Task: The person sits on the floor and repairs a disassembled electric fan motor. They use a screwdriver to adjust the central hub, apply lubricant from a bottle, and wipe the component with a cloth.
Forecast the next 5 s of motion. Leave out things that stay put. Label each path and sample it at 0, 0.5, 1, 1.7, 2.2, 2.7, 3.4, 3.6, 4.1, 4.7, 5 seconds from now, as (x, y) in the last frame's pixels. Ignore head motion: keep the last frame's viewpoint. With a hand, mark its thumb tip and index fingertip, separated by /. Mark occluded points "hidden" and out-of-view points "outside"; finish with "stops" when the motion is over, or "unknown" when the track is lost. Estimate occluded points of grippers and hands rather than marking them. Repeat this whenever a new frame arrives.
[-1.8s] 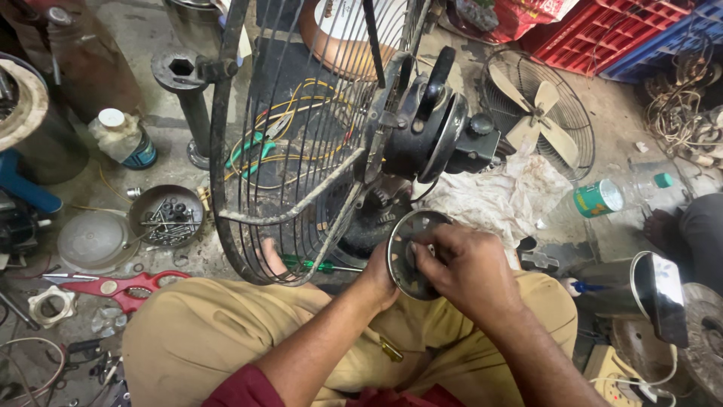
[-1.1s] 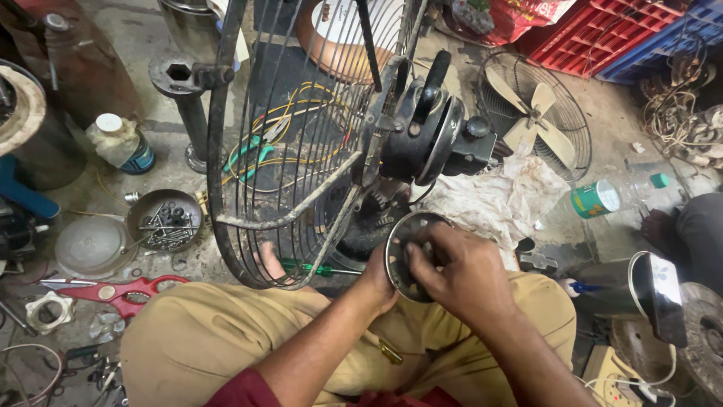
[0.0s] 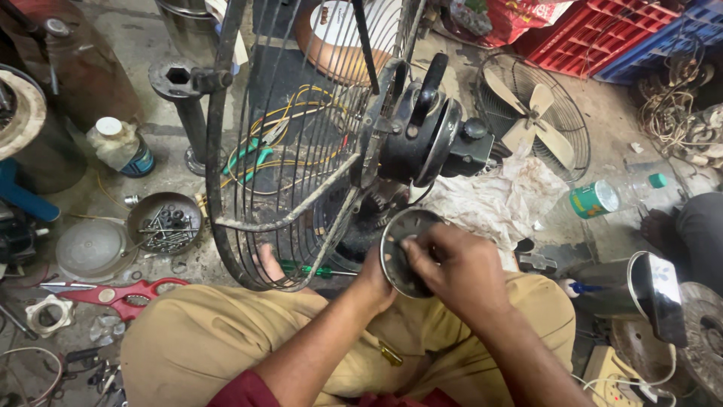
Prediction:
left hand: (399, 233)/(417, 233) (396, 221)/(427, 226) (390, 219)/(416, 210) (396, 229)/(421, 229) (396, 232)/(420, 233) (403, 234)/(421, 236) (401, 225)/(416, 229) stops
right hand: (420, 243)/(431, 244) (482, 233)/(471, 230) (484, 238)/(480, 228) (432, 255)/(431, 240) (430, 258)/(429, 243) (430, 256)/(431, 246) (425, 245)/(439, 243) (424, 246)/(435, 242) (425, 250)/(432, 242) (423, 247)/(436, 245) (422, 245)/(433, 245)

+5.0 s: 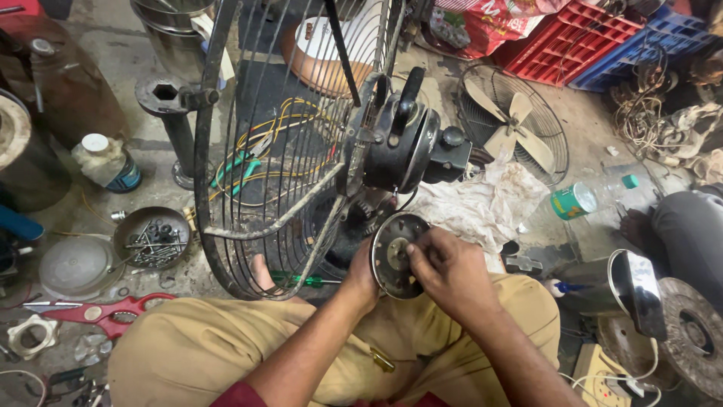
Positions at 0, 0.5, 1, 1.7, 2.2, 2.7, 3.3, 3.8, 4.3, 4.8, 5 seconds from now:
round black metal motor end cover: (400, 254) (400, 253) (400, 253) (402, 246) (406, 247) (404, 245) (399, 240) (396, 237) (386, 245) (401, 247) (401, 250)
yellow-handled screwdriver: (375, 356) (375, 356) (375, 356) (375, 356) (375, 356) (375, 356) (375, 356) (375, 356) (378, 361) (468, 281) (452, 271)
left hand: (387, 235)/(403, 238) (387, 236)/(403, 236) (384, 234)/(401, 235) (384, 228)/(404, 220) (390, 229)/(409, 226) (389, 228)/(405, 221) (380, 220)/(396, 207) (374, 221)/(394, 212) (367, 220)/(396, 217) (381, 209)/(420, 223) (383, 210)/(421, 225)
right hand: (410, 250)/(421, 250) (408, 247)/(421, 249) (431, 238)/(436, 245) (473, 251)/(466, 241) (411, 271)/(411, 259) (405, 266)/(407, 257) (398, 258)/(407, 254) (417, 265)/(425, 270) (379, 373)/(380, 350) (485, 301)/(480, 286) (458, 284)/(451, 263)

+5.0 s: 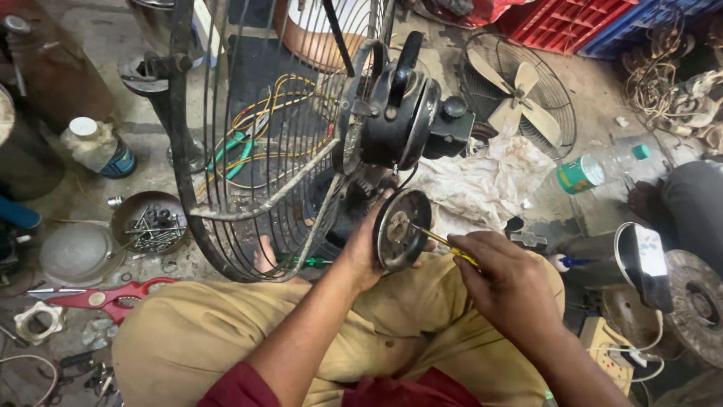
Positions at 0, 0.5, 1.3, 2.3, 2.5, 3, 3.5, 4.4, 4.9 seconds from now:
round black metal motor end cover: (403, 230) (404, 231) (406, 232) (410, 234) (411, 238) (414, 242) (414, 237) (412, 235) (404, 227)
left hand: (384, 190)/(423, 205) (387, 193)/(425, 207) (388, 193)/(426, 208) (390, 196)/(427, 208) (398, 202)/(426, 217) (403, 205)/(427, 225) (400, 202)/(425, 221) (396, 199)/(425, 212) (384, 193)/(419, 205)
right hand: (460, 263)/(454, 241) (465, 260)/(457, 239) (467, 263)/(451, 246) (452, 258)/(447, 242) (454, 258)/(451, 243) (445, 260)/(458, 243) (443, 258)/(453, 238) (444, 255)/(447, 236) (445, 271)/(434, 248)

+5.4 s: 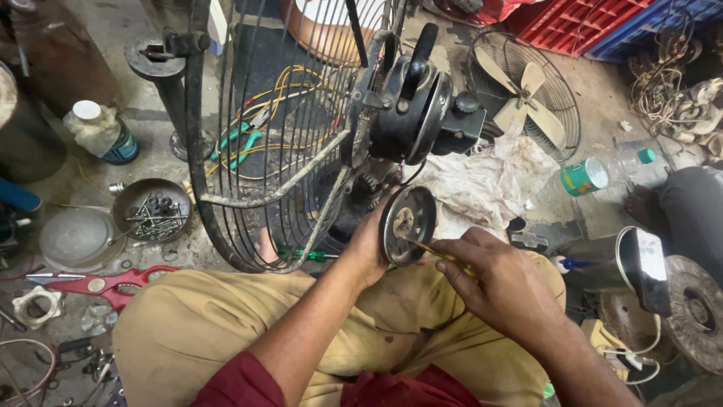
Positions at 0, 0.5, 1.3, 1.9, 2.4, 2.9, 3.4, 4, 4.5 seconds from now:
right hand: (444, 267)/(436, 248) (435, 259)/(438, 244) (444, 260)/(436, 240) (441, 262)/(433, 244) (436, 257)/(439, 239) (434, 257)/(440, 244) (432, 258)/(439, 243) (436, 259)/(444, 253) (441, 259)/(438, 253)

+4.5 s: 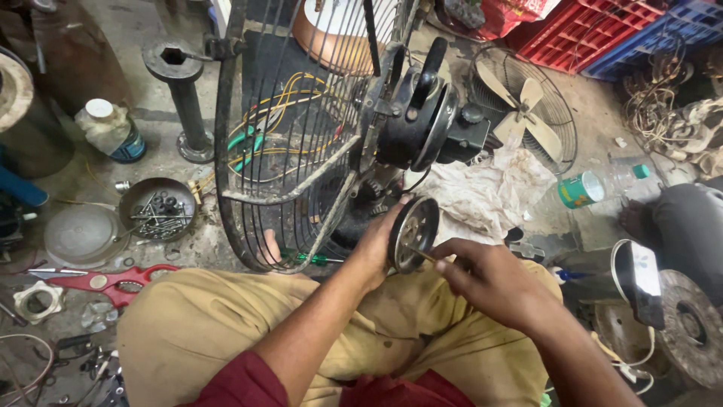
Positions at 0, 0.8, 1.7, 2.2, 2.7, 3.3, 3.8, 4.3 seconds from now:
yellow-handled screwdriver: (443, 265) (456, 249) (447, 248) (457, 253) (449, 251) (459, 251) stops
left hand: (400, 197)/(424, 211) (401, 199)/(433, 211) (408, 203)/(432, 219) (407, 202)/(431, 214) (408, 204)/(428, 222) (402, 204)/(436, 224) stops
right hand: (441, 265)/(437, 259) (456, 260)/(445, 238) (445, 259)/(452, 238) (444, 257)/(449, 239) (442, 253)/(445, 242) (452, 261)/(447, 239) stops

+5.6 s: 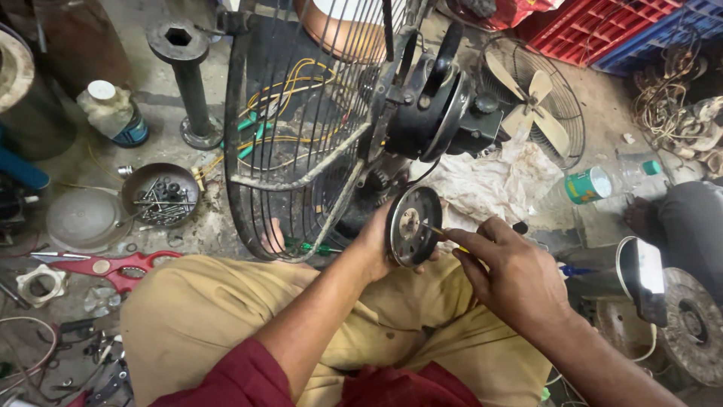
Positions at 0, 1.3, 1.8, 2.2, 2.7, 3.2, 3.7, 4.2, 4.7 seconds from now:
round black metal motor end cover: (413, 225) (425, 250) (416, 227) (420, 228) (422, 228) (423, 235) (405, 223) (400, 227) (392, 232)
yellow-handled screwdriver: (459, 244) (453, 259) (450, 265) (439, 254) (440, 250) (439, 256) (437, 306) (387, 335) (387, 335)
left hand: (404, 192)/(440, 208) (421, 212)/(441, 232) (405, 190)/(439, 206) (407, 191)/(444, 207) (411, 191)/(446, 208) (413, 199)/(441, 213) (392, 186)/(417, 197) (383, 194)/(424, 213) (381, 202)/(399, 206)
right hand: (462, 258)/(451, 233) (457, 262)/(456, 262) (447, 274)/(440, 251) (451, 273)/(439, 250) (455, 269)/(441, 251) (449, 268)/(441, 257) (444, 266)/(443, 255) (476, 202)/(475, 203) (430, 250)/(428, 243)

